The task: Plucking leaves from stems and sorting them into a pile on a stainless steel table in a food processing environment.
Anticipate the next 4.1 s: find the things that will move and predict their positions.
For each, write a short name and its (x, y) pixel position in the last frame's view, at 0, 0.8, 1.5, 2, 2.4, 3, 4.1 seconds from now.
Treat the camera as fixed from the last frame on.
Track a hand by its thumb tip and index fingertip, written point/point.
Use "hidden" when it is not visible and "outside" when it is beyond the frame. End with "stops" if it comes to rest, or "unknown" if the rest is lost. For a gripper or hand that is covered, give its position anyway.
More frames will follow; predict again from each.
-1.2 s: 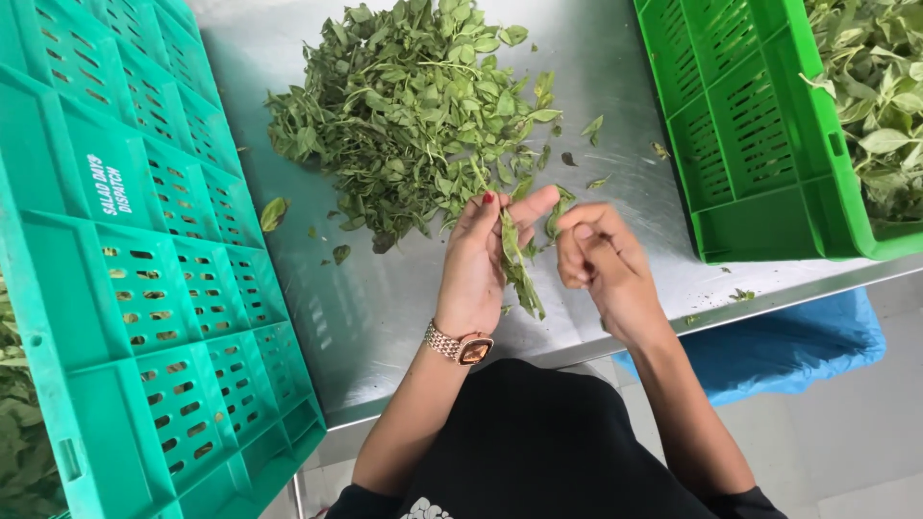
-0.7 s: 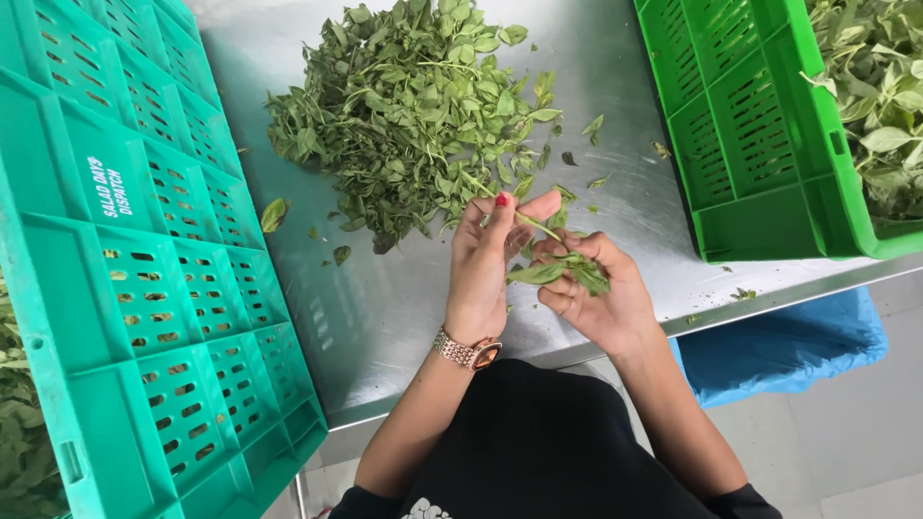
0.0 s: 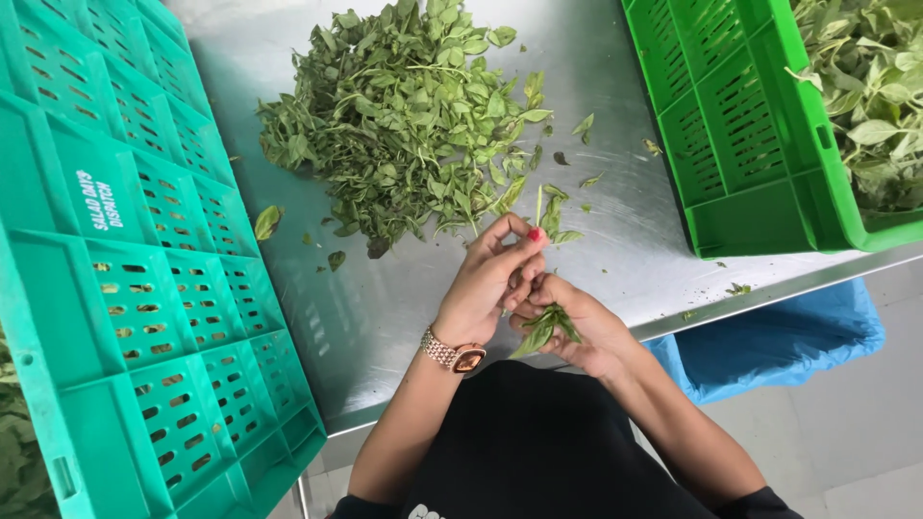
basil sprig stem: (538, 219) (498, 223) (600, 320) hidden hidden hidden hidden
small leafy basil sprig: hidden hidden (485, 234) (485, 234) (486, 231) (533, 254) (539, 255)
left hand: (537, 234)/(529, 247) (494, 242)/(507, 242) (559, 318)/(560, 303) (472, 240)/(476, 230) (478, 233)/(485, 226) (487, 221)/(492, 220) (497, 238)/(496, 235)
right hand: (535, 289)/(528, 296) outside/(922, 157) (618, 325)/(622, 315) (757, 324)/(770, 313) (704, 298)/(708, 279) (552, 295)/(557, 243) (565, 270)/(575, 254)

